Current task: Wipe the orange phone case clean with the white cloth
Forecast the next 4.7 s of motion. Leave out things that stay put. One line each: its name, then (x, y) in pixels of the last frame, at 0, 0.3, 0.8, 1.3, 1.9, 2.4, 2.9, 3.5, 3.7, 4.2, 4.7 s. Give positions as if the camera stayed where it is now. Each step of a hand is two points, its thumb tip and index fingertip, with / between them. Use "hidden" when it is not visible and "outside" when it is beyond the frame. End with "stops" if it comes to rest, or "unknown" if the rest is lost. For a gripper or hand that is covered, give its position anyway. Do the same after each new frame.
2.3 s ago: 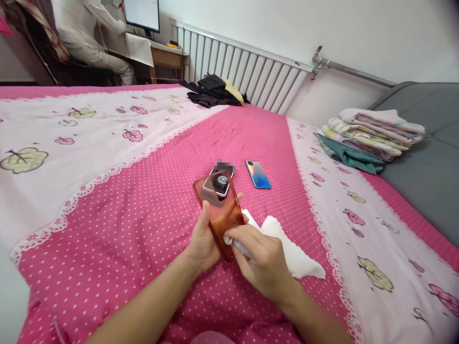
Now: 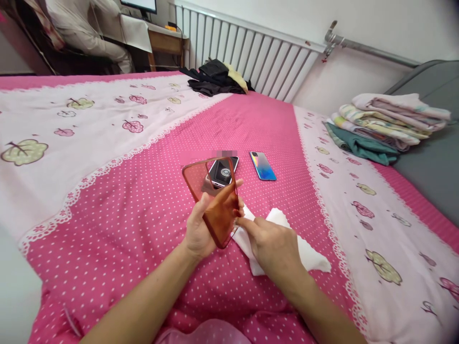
translucent orange phone case: (215, 200) (214, 199) (213, 199) (217, 202) (231, 208) (245, 215) (239, 214) (229, 205) (214, 194) (211, 218) (211, 230)
white cloth: (283, 240) (283, 240) (286, 242) (287, 242) (288, 243) (293, 245) (291, 244) (268, 247) (275, 244) (379, 231) (310, 261)
left hand: (208, 193)/(242, 184) (205, 195)/(242, 183) (197, 186)/(236, 181) (195, 184)/(239, 184) (229, 198)/(244, 191) (250, 216)/(258, 202) (239, 208)/(248, 198) (229, 197)/(238, 184) (211, 185)/(225, 176) (206, 205)/(229, 208) (205, 214)/(230, 225)
right hand: (248, 227)/(236, 223) (250, 221)/(242, 214) (238, 226)/(232, 223) (229, 239)/(219, 239) (229, 238)/(221, 237) (250, 219)/(243, 218) (244, 218)/(241, 216) (259, 224)/(258, 212) (308, 216)/(309, 209) outside (253, 211)/(256, 204)

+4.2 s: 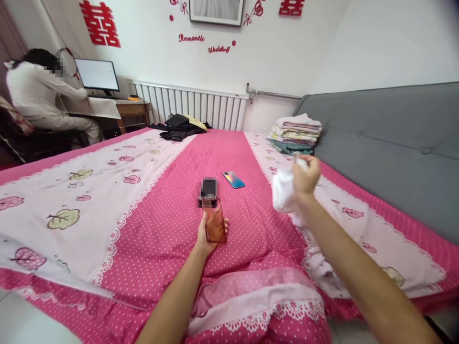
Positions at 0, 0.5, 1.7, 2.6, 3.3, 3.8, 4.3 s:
translucent orange phone case: (213, 219) (215, 227) (227, 220) (232, 221) (235, 228) stops
white cloth: (284, 189) (278, 225) (278, 220) (270, 203) (274, 218) stops
left hand: (207, 212)/(222, 209) (209, 218)/(226, 220) (223, 211)/(233, 214) (239, 240)/(226, 211) (248, 253)/(232, 219) (249, 252)/(232, 220) (249, 248)/(233, 219)
right hand: (294, 158)/(298, 158) (237, 208)/(238, 204) (240, 203)/(240, 200) (282, 191)/(279, 182) (228, 206)/(228, 205) stops

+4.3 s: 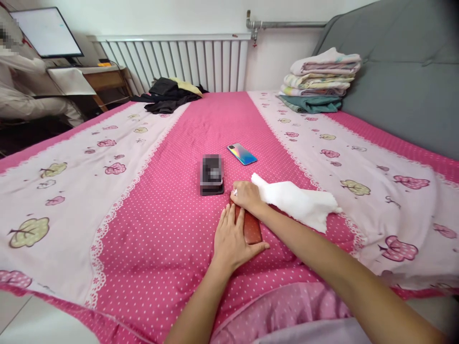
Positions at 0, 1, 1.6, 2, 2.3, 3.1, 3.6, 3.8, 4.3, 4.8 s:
translucent orange phone case: (249, 221) (248, 217) (249, 229) (242, 233) (245, 233) (240, 232) (235, 232) (233, 231) (231, 230) (229, 230)
white cloth: (297, 202) (299, 201) (301, 203) (304, 208) (305, 209) (300, 209) (293, 207) stops
left hand: (271, 247)/(243, 207) (272, 244)/(244, 207) (239, 238)/(251, 207) (240, 234)/(243, 207) (252, 243)/(248, 209) (233, 230)/(245, 210) (213, 216)/(236, 200) (214, 218)/(234, 201) (210, 218)/(233, 199) (211, 218)/(232, 198)
right hand: (234, 192)/(234, 190) (250, 190)/(251, 188) (244, 193)/(246, 200) (243, 196)/(248, 208) (247, 200)/(256, 212) (242, 209)/(253, 209) (250, 192)/(262, 194) (248, 192)/(263, 196) (248, 189)/(249, 193) (247, 194)/(250, 194)

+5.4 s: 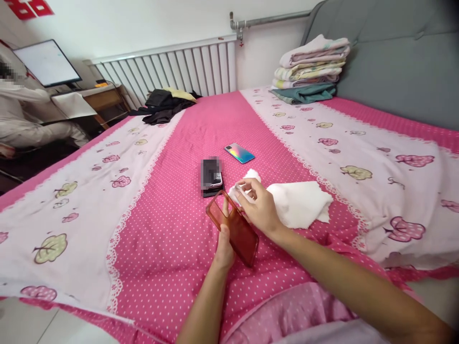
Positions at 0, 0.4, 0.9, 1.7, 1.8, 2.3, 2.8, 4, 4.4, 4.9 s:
translucent orange phone case: (234, 227) (236, 229) (240, 231) (246, 234) (245, 233) (242, 234) (233, 232) (227, 214) (229, 213) (223, 211)
left hand: (221, 220)/(228, 195) (228, 226)/(230, 196) (233, 230)/(236, 204) (246, 236)/(246, 205) (245, 235)/(243, 204) (237, 231)/(237, 203) (226, 229)/(226, 201) (239, 233)/(235, 203) (243, 231)/(233, 206) (238, 227)/(230, 203)
right hand: (235, 194)/(235, 189) (241, 191)/(242, 193) (235, 197)/(237, 203) (240, 199)/(243, 199) (241, 201)/(243, 200) (238, 207)/(241, 204) (236, 209)/(238, 207) (237, 207)/(242, 205) (236, 205)/(235, 204) (232, 202)/(231, 202)

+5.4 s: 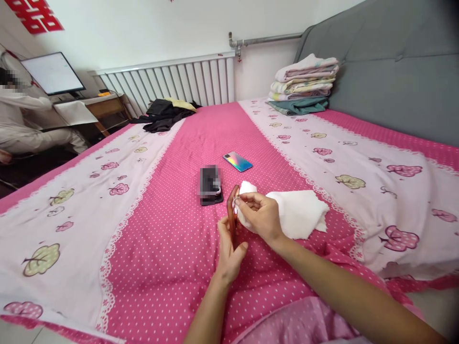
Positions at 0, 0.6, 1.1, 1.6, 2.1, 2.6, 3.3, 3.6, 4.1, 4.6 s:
translucent orange phone case: (228, 222) (235, 223) (232, 222) (238, 223) (235, 224) (231, 223) (224, 220) (231, 217) (238, 209) (238, 210)
right hand: (238, 201)/(237, 200) (240, 207)/(237, 205) (239, 207)/(237, 207) (244, 204)/(242, 204) (241, 206)/(239, 206) (238, 210)/(236, 209) (233, 217)/(231, 216) (238, 209)/(237, 209) (248, 198)/(247, 198) (244, 201)/(245, 205)

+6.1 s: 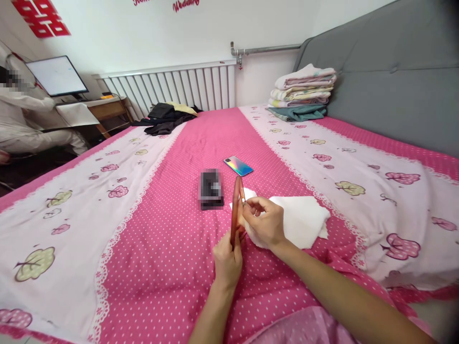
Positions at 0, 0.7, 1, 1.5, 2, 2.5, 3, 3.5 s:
translucent orange phone case: (236, 213) (242, 215) (235, 214) (228, 214) (212, 213) (232, 257) (232, 262) (234, 260)
left hand: (235, 235)/(241, 227) (232, 239)/(235, 229) (230, 238)/(234, 228) (225, 236)/(228, 229) (228, 234)/(228, 225) (187, 233)/(235, 214) (240, 255)/(250, 236) (242, 255)/(244, 222)
right hand: (246, 207)/(244, 206) (242, 209)/(243, 212) (239, 216)/(239, 217) (234, 223)/(233, 224) (239, 220)/(235, 221) (247, 211)/(238, 213) (241, 219)/(234, 221) (242, 216)/(234, 215)

